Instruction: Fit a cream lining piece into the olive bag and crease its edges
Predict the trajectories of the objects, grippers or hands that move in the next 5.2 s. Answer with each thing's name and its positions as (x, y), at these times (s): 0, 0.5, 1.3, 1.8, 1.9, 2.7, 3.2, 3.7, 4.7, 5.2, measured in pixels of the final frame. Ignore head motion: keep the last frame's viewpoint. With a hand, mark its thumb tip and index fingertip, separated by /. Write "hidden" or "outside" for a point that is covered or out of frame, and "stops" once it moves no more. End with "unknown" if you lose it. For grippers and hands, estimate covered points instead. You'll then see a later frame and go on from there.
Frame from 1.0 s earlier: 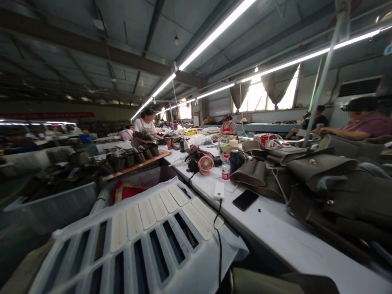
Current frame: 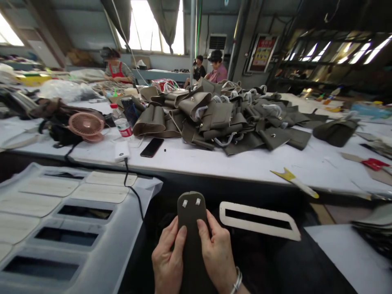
olive bag with metal feet: (192, 243) (205, 244) (212, 246) (210, 248) (209, 248) (209, 252) (207, 251) (198, 245) (190, 255) (170, 251)
left hand: (183, 230)/(181, 218) (196, 220)/(194, 209) (212, 228)/(208, 201) (205, 228)/(211, 207) (197, 217)/(210, 207) (199, 217)/(207, 200) (208, 218)/(207, 200) (191, 211)/(191, 201) (194, 208)/(195, 209) (141, 208)/(140, 206)
right hand: (200, 218)/(195, 206) (214, 225)/(211, 209) (220, 220)/(219, 198) (221, 221)/(213, 217) (223, 227)/(214, 226) (214, 211)/(209, 211) (211, 208)/(206, 208) (210, 216)/(211, 208) (197, 223)/(195, 218) (197, 286)/(199, 246)

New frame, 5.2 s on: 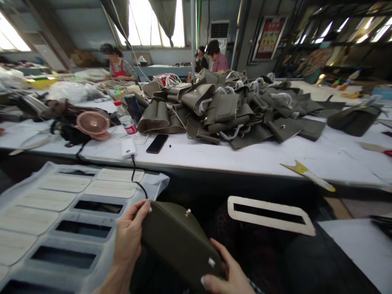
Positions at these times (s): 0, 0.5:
olive bag with metal feet: (181, 243) (197, 242)
left hand: (150, 202)/(149, 200) (182, 263)/(180, 233)
right hand: (209, 278)/(208, 238) (197, 208)/(205, 194)

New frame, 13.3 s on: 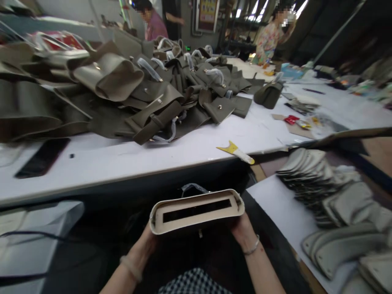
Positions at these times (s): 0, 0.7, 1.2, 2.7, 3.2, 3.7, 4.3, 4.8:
olive bag with open base and wrapped handle: (198, 222) (194, 215) (189, 213) (125, 235) stops
cream slotted oval form: (197, 212) (195, 210) (193, 211) (152, 221) stops
right hand: (236, 198)/(229, 199) (243, 195)/(226, 197) (240, 201)/(238, 204) unknown

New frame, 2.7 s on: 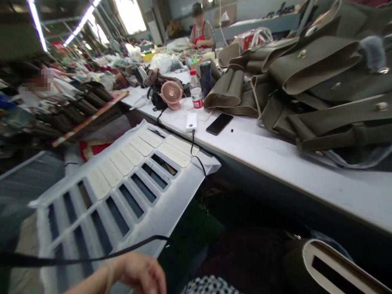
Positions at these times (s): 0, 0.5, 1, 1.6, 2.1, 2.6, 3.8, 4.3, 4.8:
cream oval lining piece: (173, 154) (173, 154) (173, 154) (173, 154) (173, 154) hidden (155, 141) (113, 126) (217, 161)
left hand: outside (162, 154)/(159, 152) (162, 146)/(158, 146) (163, 144)/(161, 143) (162, 142)/(160, 141) unknown

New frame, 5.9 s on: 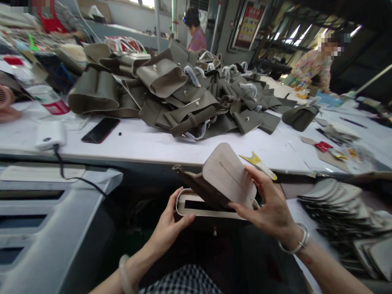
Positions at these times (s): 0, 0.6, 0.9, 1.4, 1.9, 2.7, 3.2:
cream slotted oval form: (211, 207) (216, 210) (216, 211) (217, 213) (217, 224) hidden hidden
cream oval lining piece: (230, 177) (220, 200) (216, 211) (221, 194) (212, 205) (215, 207) (218, 207)
left hand: (192, 212)/(183, 190) (194, 213)/(181, 188) (195, 217)/(180, 187) (193, 219)/(179, 187) (193, 220)/(177, 187) (192, 218)/(177, 189) (179, 194)/(192, 197)
right hand: (234, 201)/(247, 167) (235, 210)/(221, 183) (232, 222)/(214, 204) (233, 206)/(221, 189) (226, 212)/(213, 194) (223, 217)/(212, 199) (203, 208)/(193, 198)

